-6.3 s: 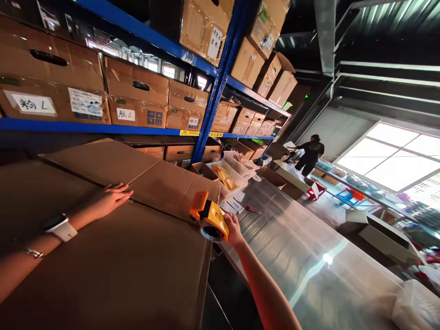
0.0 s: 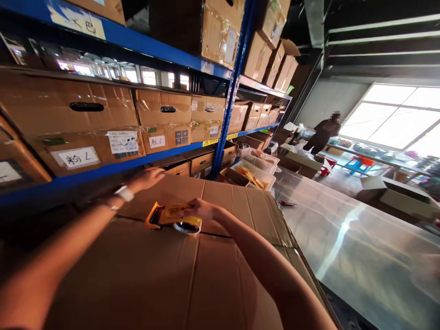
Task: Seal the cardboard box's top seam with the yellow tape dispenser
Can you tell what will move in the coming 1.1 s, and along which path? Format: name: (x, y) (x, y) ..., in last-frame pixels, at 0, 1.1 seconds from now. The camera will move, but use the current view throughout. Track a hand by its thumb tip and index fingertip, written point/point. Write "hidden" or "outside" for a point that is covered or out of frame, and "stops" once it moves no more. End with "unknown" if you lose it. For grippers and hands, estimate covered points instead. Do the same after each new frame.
yellow tape dispenser: (175, 218) (287, 242)
large cardboard box: (189, 257) (201, 259)
left hand: (172, 179)/(174, 174) (193, 183)/(189, 186)
right hand: (177, 220)/(185, 219) (292, 239)/(300, 240)

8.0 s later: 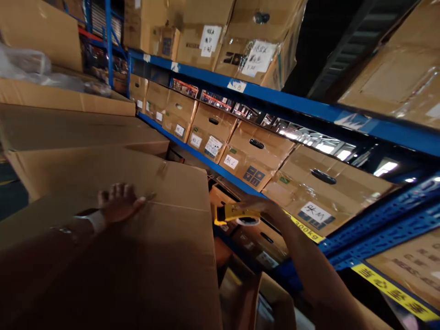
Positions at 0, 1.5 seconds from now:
yellow tape dispenser: (237, 214) (239, 233)
large cardboard box: (131, 238) (115, 244)
left hand: (153, 199)/(141, 190) (243, 235)/(237, 222)
right hand: (236, 202)/(244, 208) (238, 234)/(237, 241)

